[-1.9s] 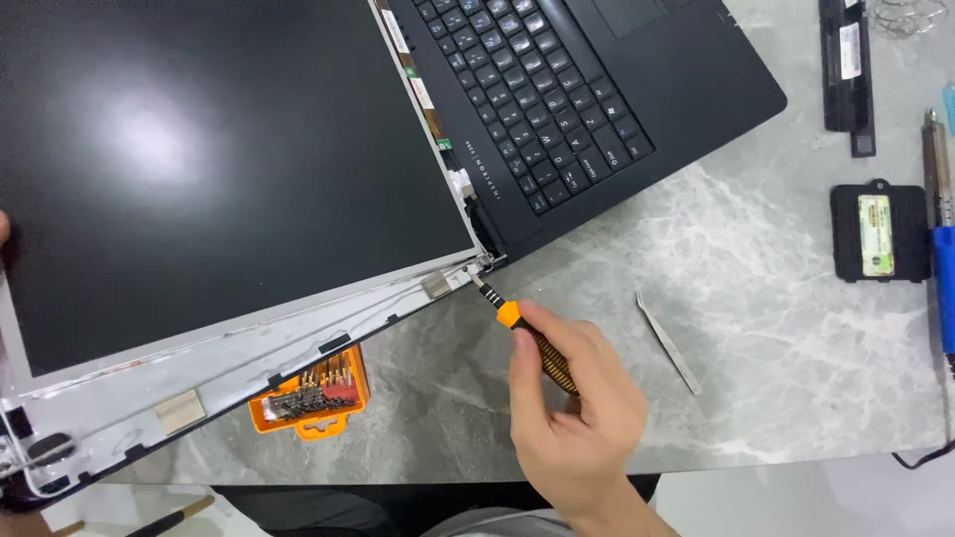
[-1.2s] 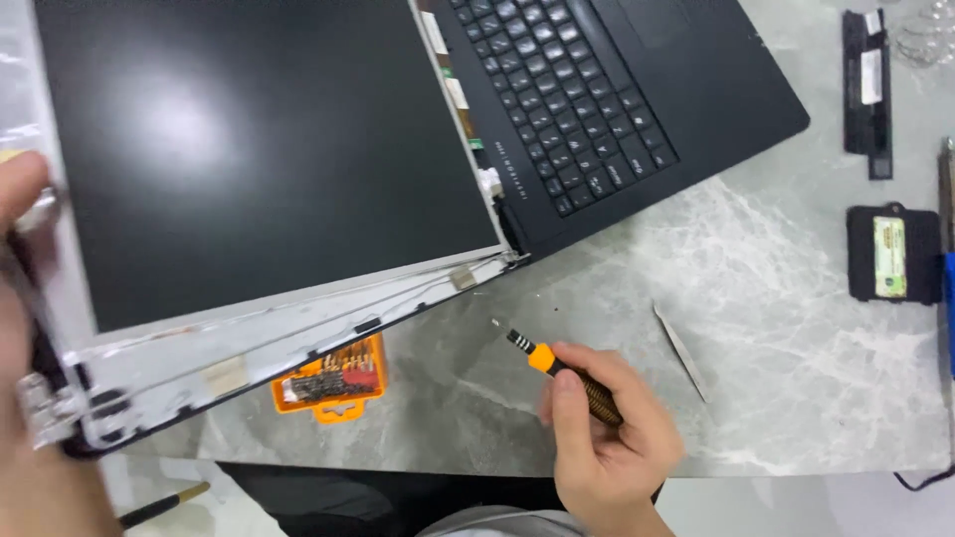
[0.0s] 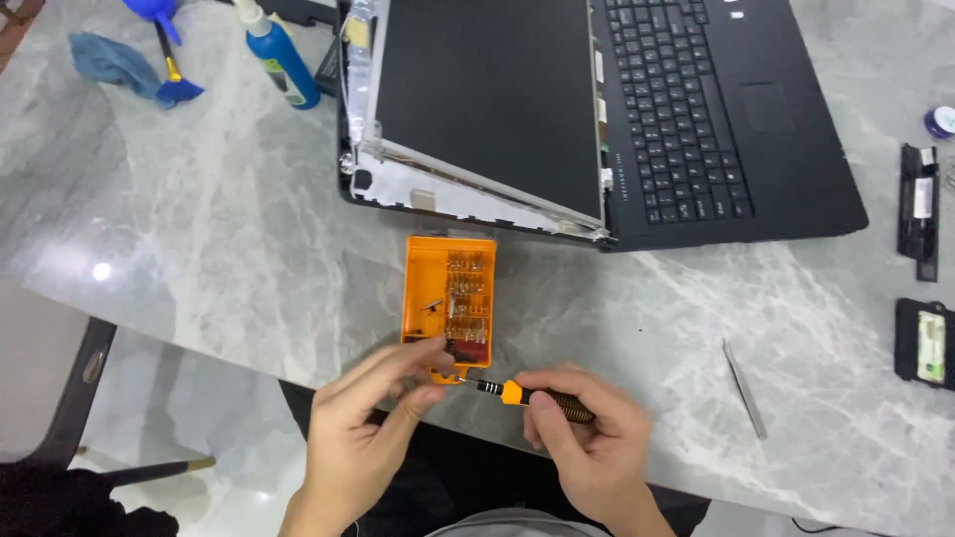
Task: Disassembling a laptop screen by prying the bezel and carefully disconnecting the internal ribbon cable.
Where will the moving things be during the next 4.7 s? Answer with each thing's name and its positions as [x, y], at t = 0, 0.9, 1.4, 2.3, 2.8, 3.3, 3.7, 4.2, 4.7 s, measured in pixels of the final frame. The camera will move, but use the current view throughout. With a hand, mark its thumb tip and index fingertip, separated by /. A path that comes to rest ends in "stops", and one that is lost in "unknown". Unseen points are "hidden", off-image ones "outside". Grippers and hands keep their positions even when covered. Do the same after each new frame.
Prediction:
orange and black screwdriver: [525, 395] [560, 385] [578, 346] [590, 329] stops
LCD screen panel: [485, 90] [485, 90] [485, 90] outside outside outside outside outside [775, 12]
foil-lined laptop lid: [455, 127] [455, 127] [455, 127] [433, 48] [434, 42] [457, 44] [465, 48] [468, 57] [473, 56]
left hand: [435, 385]/[437, 338] [421, 344]/[433, 324] [352, 304]/[368, 289] [370, 64]/[373, 18] [365, 61]/[393, 14] [376, 72]/[403, 48] [380, 66]/[405, 46] [362, 40]/[373, 25] [357, 43]/[394, 31]
right hand: [540, 393]/[520, 382] [567, 384]/[552, 368] [583, 355]/[586, 336] [397, 179]/[366, 4] [398, 150]/[368, 30] [504, 49]/outside [688, 1]/[669, 37] outside/[882, 76] outside

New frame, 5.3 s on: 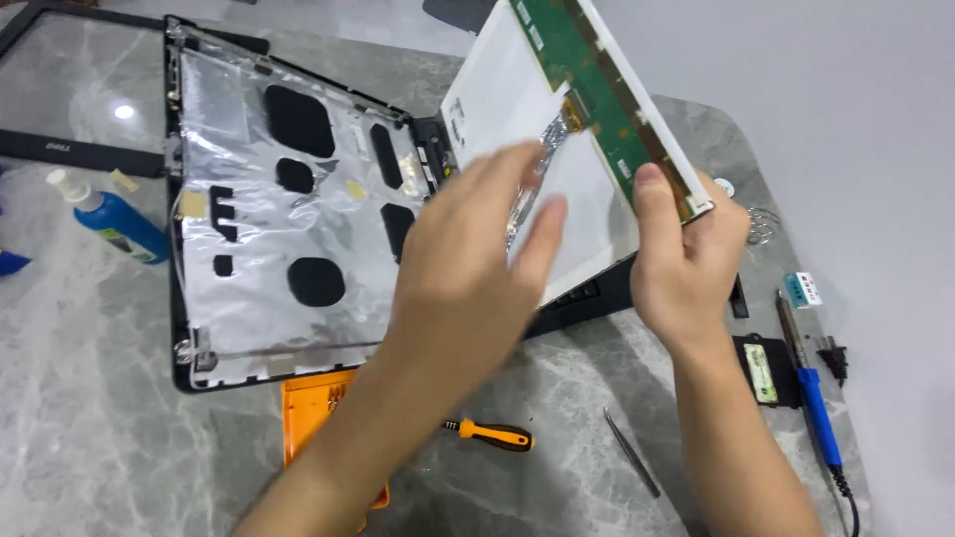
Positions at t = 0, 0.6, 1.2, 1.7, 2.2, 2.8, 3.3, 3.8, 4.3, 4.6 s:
silver ribbon cable with orange connector: [546, 146] [550, 125] [554, 117] [558, 118] [558, 118] [559, 118] [559, 118] [557, 121] [557, 141] [550, 147]
left hand: [554, 203]/[553, 153] [584, 113]/[569, 95] [572, 118]/[560, 85] [581, 112]/[562, 87] [584, 116]/[564, 93] [586, 117]/[568, 91] [586, 116]/[564, 93] [583, 113]/[562, 93] [580, 131]/[585, 108] [568, 124]/[584, 105]
right hand: [656, 171]/[671, 233] [654, 149]/[680, 211] [653, 156]/[676, 214] [653, 157]/[679, 214] [656, 154]/[684, 211] [657, 153]/[688, 212] [655, 155]/[690, 211] [652, 160]/[687, 215] [659, 153]/[694, 209] [660, 154]/[699, 207]

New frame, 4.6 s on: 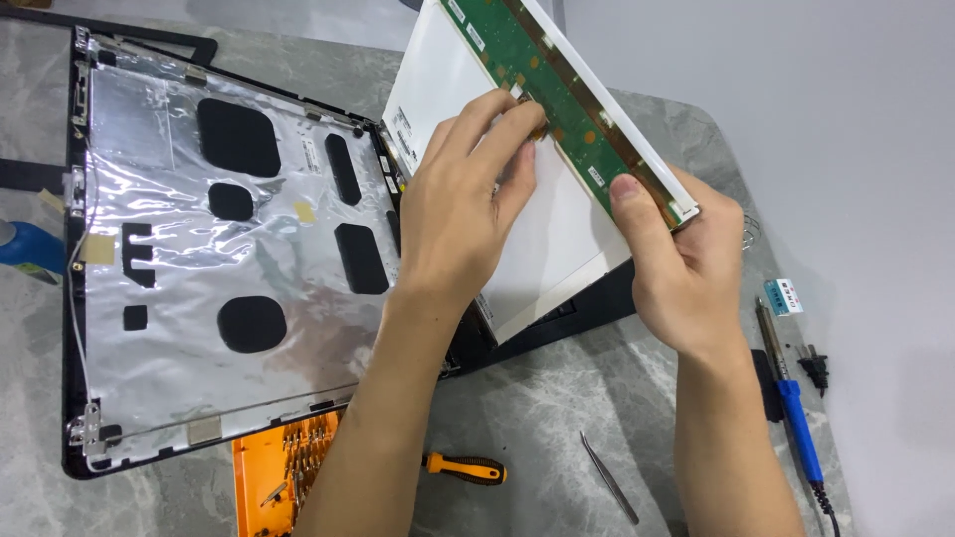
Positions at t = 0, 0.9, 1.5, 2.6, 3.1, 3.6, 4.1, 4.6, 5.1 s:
LCD screen panel: [540, 170] [543, 171] [541, 173] [541, 174] [540, 176] [541, 177] [544, 175] [539, 164] [539, 149]
silver ribbon cable with orange connector: [507, 170] [500, 173] hidden [526, 112] [528, 111] [528, 111] [521, 129] [514, 145] [515, 141]
left hand: [527, 145]/[544, 124] [533, 144]/[545, 123] [532, 142]/[544, 123] [532, 145]/[546, 131] [531, 143]/[546, 132] [529, 144]/[545, 130] [537, 145]/[550, 127] [548, 138]/[509, 85] [552, 139]/[510, 75]

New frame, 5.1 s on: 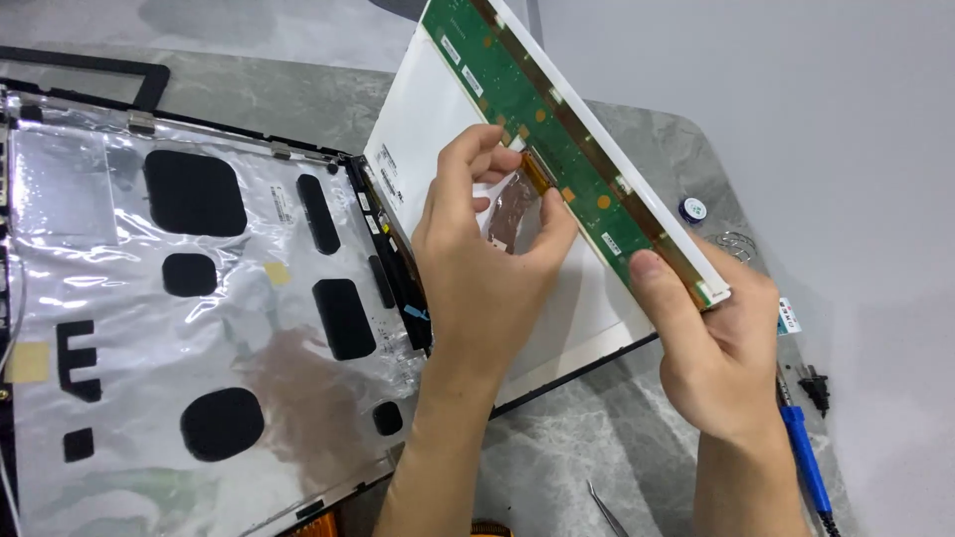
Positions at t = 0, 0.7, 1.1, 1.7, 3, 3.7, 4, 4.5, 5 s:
left hand: [553, 203]/[505, 137] [542, 194]/[519, 147] [547, 198]/[521, 151] [546, 204]/[514, 153] [540, 203]/[517, 161] [542, 199]/[519, 163] [544, 204]/[518, 165] [550, 213]/[517, 166] [540, 214]/[506, 170]

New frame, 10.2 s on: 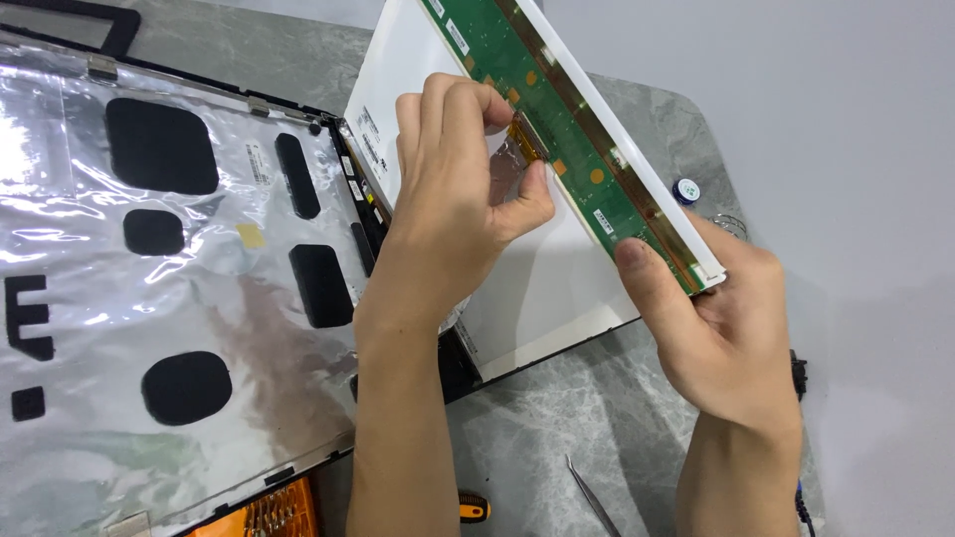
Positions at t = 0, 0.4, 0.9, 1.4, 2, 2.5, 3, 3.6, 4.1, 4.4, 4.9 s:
left hand: [536, 169]/[508, 134] [533, 169]/[508, 133] [535, 168]/[509, 136] [536, 167]/[509, 135] [540, 163]/[512, 131] [538, 165]/[513, 128] [542, 173]/[515, 127] [537, 168]/[543, 152] stops

